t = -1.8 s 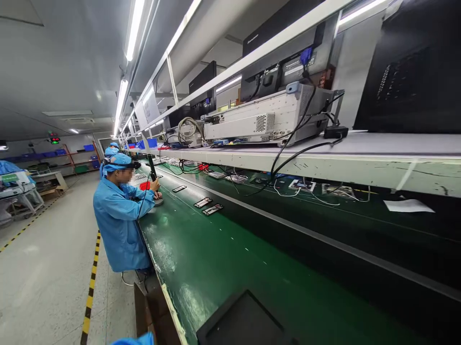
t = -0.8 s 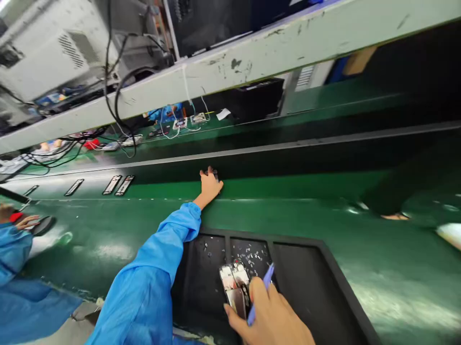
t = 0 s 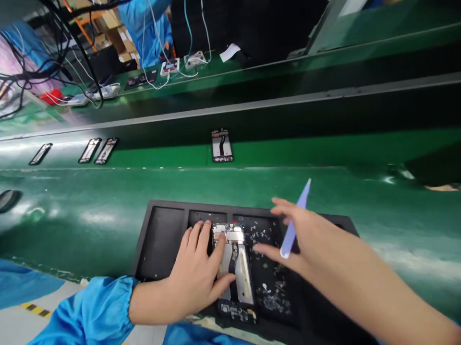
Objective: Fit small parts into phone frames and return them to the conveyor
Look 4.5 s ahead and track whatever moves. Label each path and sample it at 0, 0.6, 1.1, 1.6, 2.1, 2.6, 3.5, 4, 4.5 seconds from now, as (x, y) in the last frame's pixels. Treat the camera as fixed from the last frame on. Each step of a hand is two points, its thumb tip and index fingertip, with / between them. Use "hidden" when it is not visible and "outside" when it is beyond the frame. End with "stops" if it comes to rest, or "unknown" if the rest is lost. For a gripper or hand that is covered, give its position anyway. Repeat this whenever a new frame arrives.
blue-purple tweezers: (296, 218) (268, 204) (321, 193) (287, 219) (262, 219) (262, 218) (259, 215) (250, 215) (241, 229)
left hand: (232, 277)/(226, 239) (232, 274)/(226, 238) (225, 273)/(229, 239) (234, 283)/(231, 238) (240, 305)/(246, 281) (236, 307)/(253, 301) (239, 311)/(255, 302) (232, 313)/(253, 305) (240, 329)/(252, 302)
right hand: (255, 245)/(267, 219) (253, 200)/(247, 194) (295, 183)/(281, 185) (255, 219)/(251, 218) (241, 223)/(233, 225) (240, 222)/(234, 225) (236, 219)/(232, 226) (231, 220)/(231, 220) (228, 229)/(220, 227)

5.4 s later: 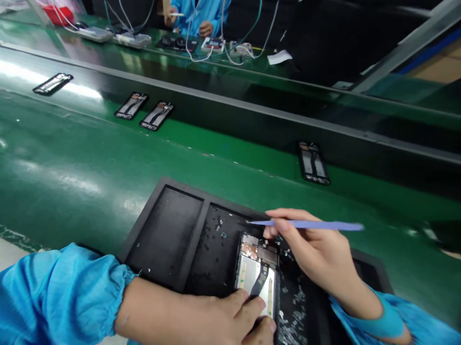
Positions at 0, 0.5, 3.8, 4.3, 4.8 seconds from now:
blue-purple tweezers: (305, 225) (303, 219) (276, 201) (281, 205) (286, 202)
left hand: outside/(271, 333) outside/(273, 336) (270, 309)/(275, 316) (244, 227)/(253, 225) (245, 226)/(251, 226)
right hand: (274, 222)/(265, 221) (273, 219)/(275, 231) (261, 202)/(255, 204) (281, 201)/(278, 205) (281, 198)/(278, 199)

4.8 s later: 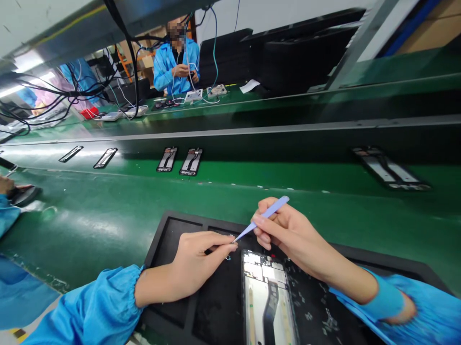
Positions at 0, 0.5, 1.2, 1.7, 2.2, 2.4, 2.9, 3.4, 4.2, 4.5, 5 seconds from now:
blue-purple tweezers: (262, 218) (293, 234) (291, 232) (292, 233) (290, 237) (289, 238) (288, 232) (288, 227) (335, 214) (276, 295) (313, 301)
phone frame with yellow strips: (269, 305) (269, 305) (269, 305) (269, 305) (269, 305) (269, 305) (269, 305) (269, 305) (269, 305) (272, 335) (315, 304)
left hand: (234, 247)/(239, 246) (236, 249)/(239, 247) (251, 252)/(252, 256) (255, 256)/(253, 256) (253, 254)/(253, 256) (254, 254)/(254, 256) (261, 265)/(255, 260) (252, 259)/(253, 259) (252, 254)/(250, 258) (256, 250)/(247, 257) (239, 224)/(235, 218)
right hand: (252, 216)/(260, 216) (277, 229)/(284, 233) (272, 231)/(279, 233) (275, 236)/(279, 238) (276, 241)/(275, 245) (274, 242)/(274, 248) unknown

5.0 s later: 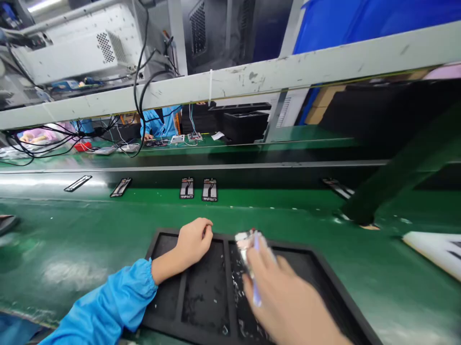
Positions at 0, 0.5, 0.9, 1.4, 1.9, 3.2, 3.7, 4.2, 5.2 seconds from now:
blue-purple tweezers: (256, 270) (271, 189) (261, 225) (238, 313) (274, 235) (279, 283) (271, 286) (249, 221) (245, 238)
phone frame with yellow strips: (252, 264) (279, 180) (293, 193) (293, 193) (293, 193) (293, 193) (293, 193) (293, 193) hidden
phone frame with copper patch: (210, 190) (210, 190) (216, 178) (235, 292) (243, 297) (246, 301) stops
left hand: (214, 231)/(212, 228) (211, 232)/(211, 233) (204, 224)/(205, 225) (219, 236)/(222, 240) (241, 270)/(234, 259) (239, 262)/(238, 262) (239, 264)/(240, 270) outside/(284, 342) (255, 342)/(269, 339)
right hand: (254, 269)/(244, 245) (260, 186)/(266, 182) (207, 187)/(211, 182) (233, 316)/(231, 304) (259, 230)/(257, 245) (272, 277)/(265, 280) (276, 285)/(257, 279) (233, 233)/(244, 244) (228, 244)/(231, 251)

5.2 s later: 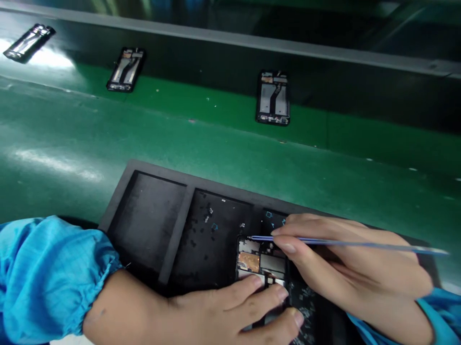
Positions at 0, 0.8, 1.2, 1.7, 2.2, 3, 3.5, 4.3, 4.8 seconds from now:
blue-purple tweezers: (346, 244) (352, 241) (282, 221) (265, 228) (395, 245) (348, 267) (393, 242) (431, 155) (443, 125)
phone frame with copper patch: (274, 98) (274, 98) (274, 98) (274, 98) (274, 98) (274, 98) (274, 98) (274, 98) (382, 104)
left hand: outside/(275, 335) (257, 342)/(283, 334) outside/(289, 334) outside/(288, 330) outside (242, 244)/(243, 240) (249, 242)/(246, 239) (247, 253)/(246, 245) (244, 234)/(241, 232)
right hand: (273, 231)/(274, 245) (281, 229)/(280, 228) (243, 225)/(237, 223) (234, 228)/(224, 234) (309, 233)/(313, 226) (299, 243)/(304, 256) (330, 227)/(356, 250) unknown

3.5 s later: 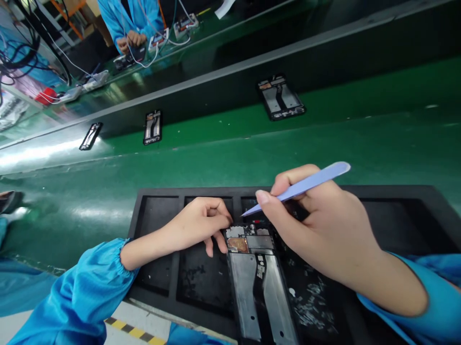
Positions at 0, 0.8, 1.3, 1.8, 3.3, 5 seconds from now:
blue-purple tweezers: (297, 189) (349, 112) (371, 81) (381, 61) (453, 160) hidden
phone frame with copper patch: (259, 287) (259, 287) (259, 287) (267, 273) (235, 116) (235, 116)
phone frame with copper patch: (281, 98) (281, 98) (289, 96) (294, 91) (274, 278) (252, 265)
left hand: (232, 226)/(229, 225) (229, 235)/(229, 229) (231, 223)/(227, 221) (253, 265)/(217, 208) (318, 274)/(302, 225) (282, 335)/(329, 344)

